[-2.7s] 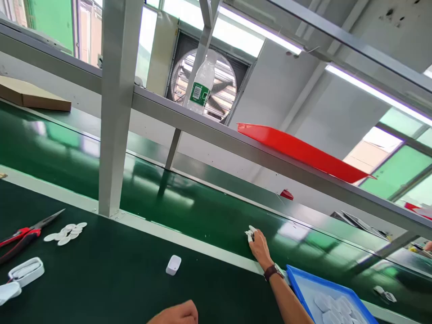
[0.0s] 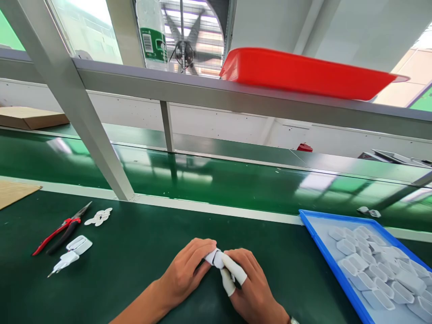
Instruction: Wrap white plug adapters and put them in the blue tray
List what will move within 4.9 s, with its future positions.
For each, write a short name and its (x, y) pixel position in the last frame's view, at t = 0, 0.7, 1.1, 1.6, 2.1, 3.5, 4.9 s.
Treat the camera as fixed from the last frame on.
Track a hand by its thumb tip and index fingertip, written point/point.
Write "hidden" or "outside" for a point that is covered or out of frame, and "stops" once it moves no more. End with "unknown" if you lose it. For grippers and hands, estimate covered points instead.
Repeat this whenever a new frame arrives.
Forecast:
white adapter shell: (211, 257) (212, 259) (213, 260) (211, 260) (210, 263) (199, 192) (168, 185)
white plug with circuit board: (220, 259) (224, 262) (224, 268) (223, 265) (222, 267) (205, 194) (174, 180)
left hand: (209, 259)/(218, 250) (212, 263)/(219, 254) (214, 266)/(218, 256) (215, 266)/(220, 256) (214, 266)/(218, 256) (205, 199)/(205, 193) (217, 255)/(224, 237)
right hand: (232, 271)/(221, 256) (228, 273)/(218, 256) (226, 271)/(222, 255) (230, 274)/(218, 256) (230, 274)/(217, 259) (223, 266)/(219, 251) (314, 263)/(298, 250)

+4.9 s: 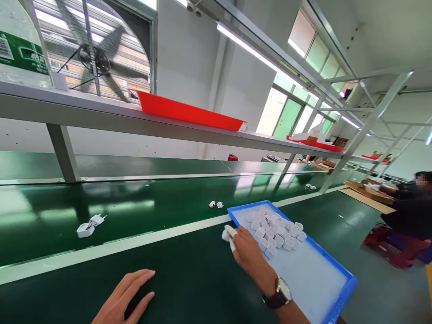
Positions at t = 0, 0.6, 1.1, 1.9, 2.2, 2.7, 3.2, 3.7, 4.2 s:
white adapter shell: (227, 235) (145, 290) (134, 293) (142, 291) (144, 290) (138, 297) (139, 300) stops
white plug with circuit board: (216, 204) (200, 207) (147, 257) (135, 295) (159, 273) (143, 293) (145, 294) (151, 293) (150, 292)
left hand: (150, 295)/(157, 269) (143, 303)/(148, 276) (137, 294)/(132, 266) (138, 311)/(138, 280) (142, 303)/(145, 280) (139, 303)/(146, 281) (138, 306)/(148, 283) (140, 310)/(150, 285) (147, 311)/(153, 287)
right hand: (237, 249)/(227, 245) (200, 213)/(196, 204) (167, 249)/(156, 239) (153, 299)/(145, 279) (171, 276)/(164, 264) (164, 297)/(150, 286) (165, 299)/(150, 287) (161, 307)/(141, 295) (160, 307)/(139, 298)

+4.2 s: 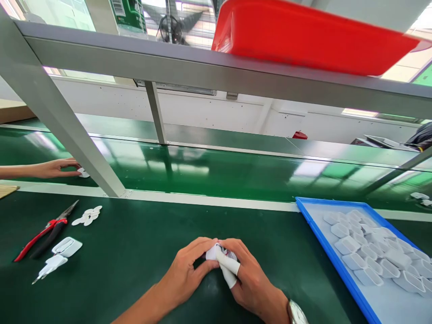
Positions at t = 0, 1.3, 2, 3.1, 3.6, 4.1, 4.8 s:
white adapter shell: (212, 253) (215, 255) (216, 253) (177, 181) stops
white plug with circuit board: (224, 253) (229, 260) (226, 260) (182, 177) stops
white adapter shell: hidden hidden hidden hidden hidden (278, 240) (203, 233)
left hand: (217, 261)/(222, 246) (217, 266)/(220, 243) (215, 263)/(220, 245) (203, 214)/(197, 198) unknown
right hand: (228, 265)/(215, 252) (227, 266)/(220, 250) (220, 256)/(215, 250) (218, 270)/(220, 260) (341, 261)/(336, 256) (292, 257)/(281, 248) (244, 244)/(229, 240)

